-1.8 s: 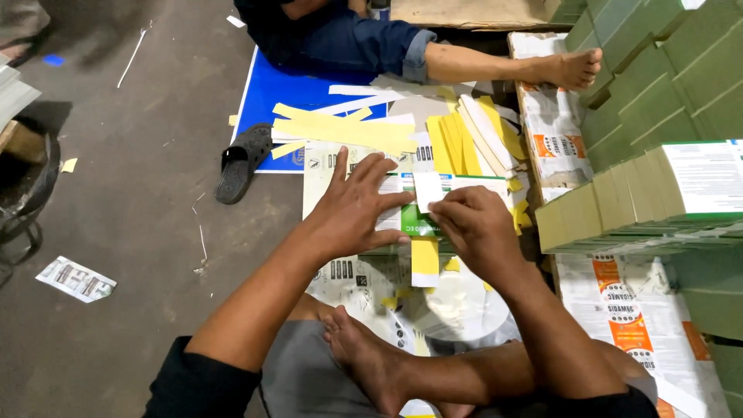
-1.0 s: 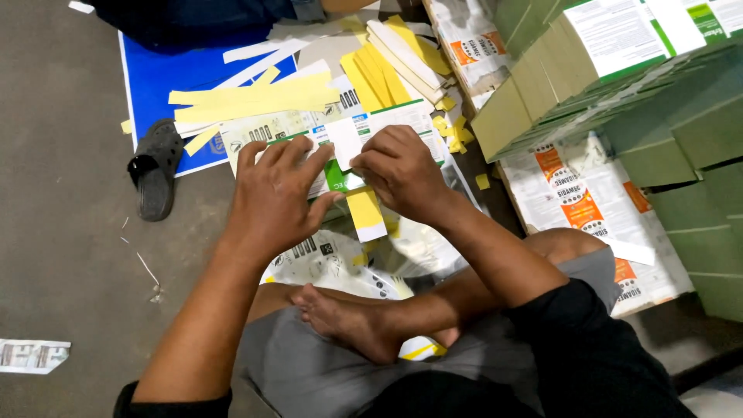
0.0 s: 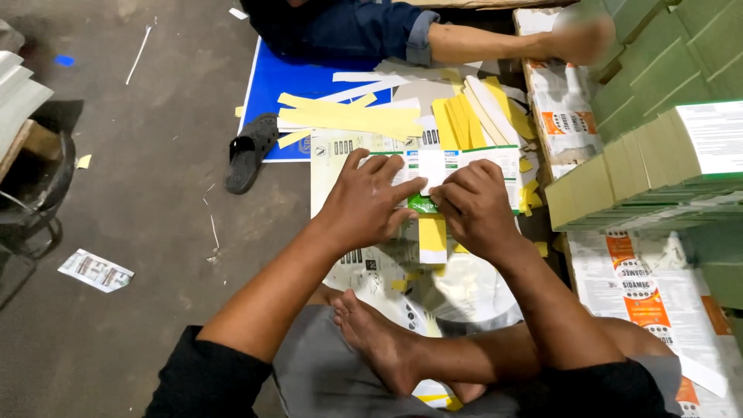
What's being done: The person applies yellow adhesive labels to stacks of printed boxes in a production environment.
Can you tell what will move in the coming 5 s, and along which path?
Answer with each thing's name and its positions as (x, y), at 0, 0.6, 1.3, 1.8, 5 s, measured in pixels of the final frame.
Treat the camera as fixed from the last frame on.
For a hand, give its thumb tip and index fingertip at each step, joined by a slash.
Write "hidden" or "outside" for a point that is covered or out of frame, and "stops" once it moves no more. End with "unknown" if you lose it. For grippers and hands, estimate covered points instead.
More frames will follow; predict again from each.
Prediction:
yellow and white paper band: (432, 170) (433, 171) (437, 182) (435, 181) (406, 186)
bundle of green and white printed cartons: (439, 180) (439, 181) (435, 182) (434, 184) (399, 190)
left hand: (408, 214)/(422, 180) (410, 217)/(422, 183) (407, 234)/(418, 187) (407, 236)/(417, 187) (348, 298)/(337, 302)
right hand: (435, 201)/(436, 196) (437, 224)/(448, 219) (433, 188)/(445, 186) (429, 189)/(441, 184) (488, 311)/(487, 283)

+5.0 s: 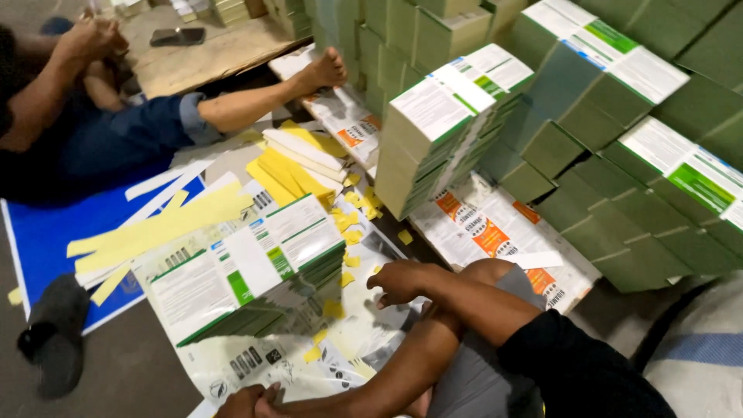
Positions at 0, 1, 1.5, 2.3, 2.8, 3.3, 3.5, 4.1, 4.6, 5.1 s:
yellow and white paper band: (251, 260) (251, 260) (251, 260) (251, 260) (251, 260) (251, 260) (251, 260) (251, 250) (267, 263) (307, 347)
bundle of green and white printed cartons: (248, 269) (248, 269) (248, 269) (248, 269) (248, 269) (248, 269) (270, 255) (263, 248) (279, 262) (314, 346)
right hand: (381, 309)/(369, 287) (374, 299)/(360, 276) (370, 295)/(361, 273) (386, 339)/(369, 318) (395, 314)/(378, 292) (351, 260)/(350, 226) (343, 257)/(339, 228) (327, 281)/(325, 239) (343, 250)/(338, 245) (385, 320)/(372, 307)

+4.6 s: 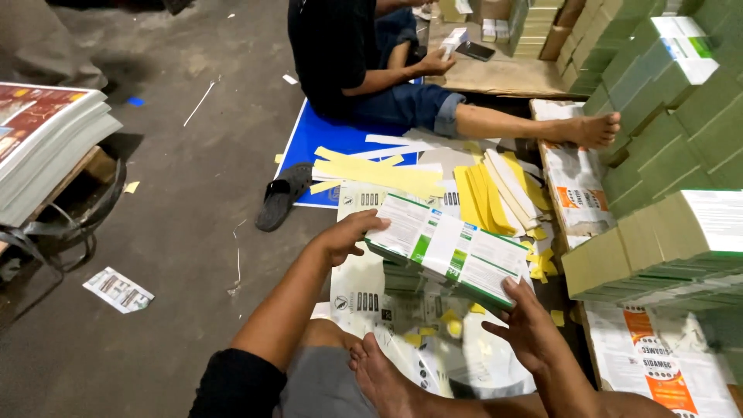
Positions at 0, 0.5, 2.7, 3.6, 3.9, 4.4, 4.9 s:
yellow and white paper band: (442, 244) (430, 331) (591, 263) outside outside outside outside
bundle of green and white printed cartons: (445, 250) (429, 334) (568, 260) outside outside outside outside
left hand: (386, 215)/(383, 212) (374, 308)/(363, 284) (443, 309)/(435, 264) (738, 155)/(659, 193) (741, 163)/(655, 207) (677, 151)/(655, 141) (652, 146)/(684, 146)
right hand: (515, 281)/(504, 273) (512, 368)/(499, 347) outside outside outside outside outside

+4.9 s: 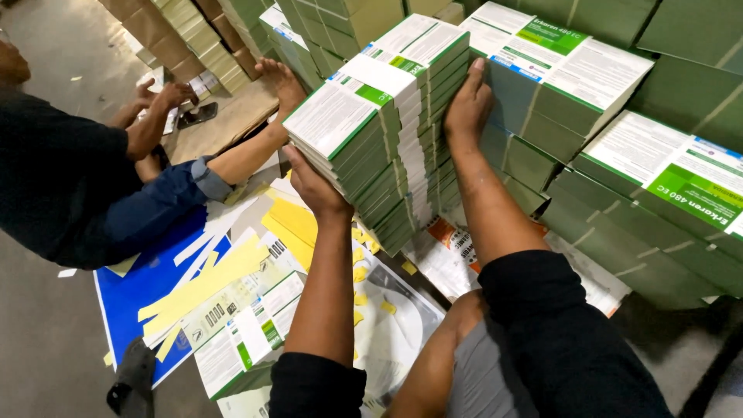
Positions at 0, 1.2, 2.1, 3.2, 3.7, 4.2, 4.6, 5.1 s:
bundle of green and white printed cartons: (377, 88) (379, 93) (372, 108) stops
bundle of green and white printed cartons: (250, 337) (250, 337) (250, 337) (257, 339) (247, 340) (250, 353) (252, 351) (375, 316)
left hand: (284, 151)/(313, 127) (282, 155)/(321, 146) (277, 188)/(301, 169) (200, 377)/(230, 364) (195, 378)/(221, 366) (177, 387)/(210, 371) (189, 384)/(213, 371) (308, 369)/(322, 350)
right hand: (480, 62)/(451, 88) (482, 86)/(455, 101) (486, 110)/(480, 97) (310, 309)/(316, 298) (301, 315)/(318, 293) (303, 337)/(329, 308) (303, 333)/(316, 313) (440, 279)/(429, 271)

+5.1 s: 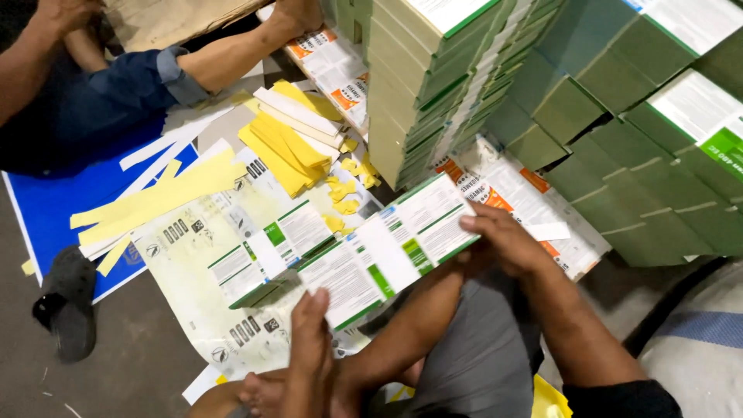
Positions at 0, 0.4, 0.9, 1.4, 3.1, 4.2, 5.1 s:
bundle of green and white printed cartons: (389, 252) (462, 184) (464, 172) (463, 174) (458, 180) stops
bundle of green and white printed cartons: (269, 253) (269, 253) (269, 253) (269, 253) (269, 253) (264, 262) (261, 282)
left hand: (320, 294)/(331, 279) (413, 213)/(420, 227) (420, 193)/(426, 204) (420, 197)/(413, 205) (334, 236)/(326, 233) (213, 291)/(236, 286) (209, 309)/(232, 305)
right hand: (465, 221)/(448, 215) (519, 156)/(513, 172) (516, 147)/(507, 150) (502, 152)/(485, 157) (538, 176)/(533, 174) (306, 238)/(312, 235) (309, 261)/(311, 255)

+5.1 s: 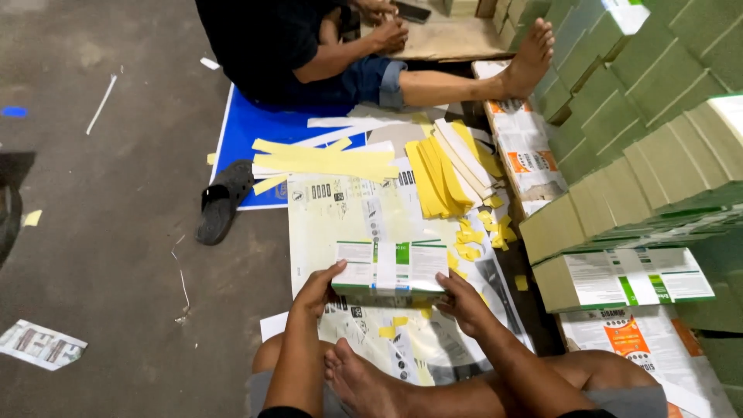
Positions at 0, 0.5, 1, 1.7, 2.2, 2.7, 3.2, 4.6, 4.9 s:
bundle of green and white printed cartons: (389, 267) (448, 289) (661, 294) (638, 266) (639, 265) (641, 259) (659, 262) (673, 265) (673, 265)
bundle of green and white printed cartons: hidden (408, 263) (408, 263) (408, 263) (408, 263) (408, 263) (408, 263) (393, 258) (391, 262)
left hand: (341, 263)/(351, 270) (383, 298)/(391, 288) (611, 305)/(586, 314) (588, 266)/(560, 272) (602, 263)/(563, 260) (645, 285)/(587, 241) (650, 280)/(606, 236) (359, 250)/(338, 257) (353, 256)/(343, 267)
right hand: (441, 275)/(436, 269) (544, 322)/(540, 291) outside outside/(726, 278) outside/(736, 280) outside outside (430, 262)/(445, 254) (434, 256)/(435, 258)

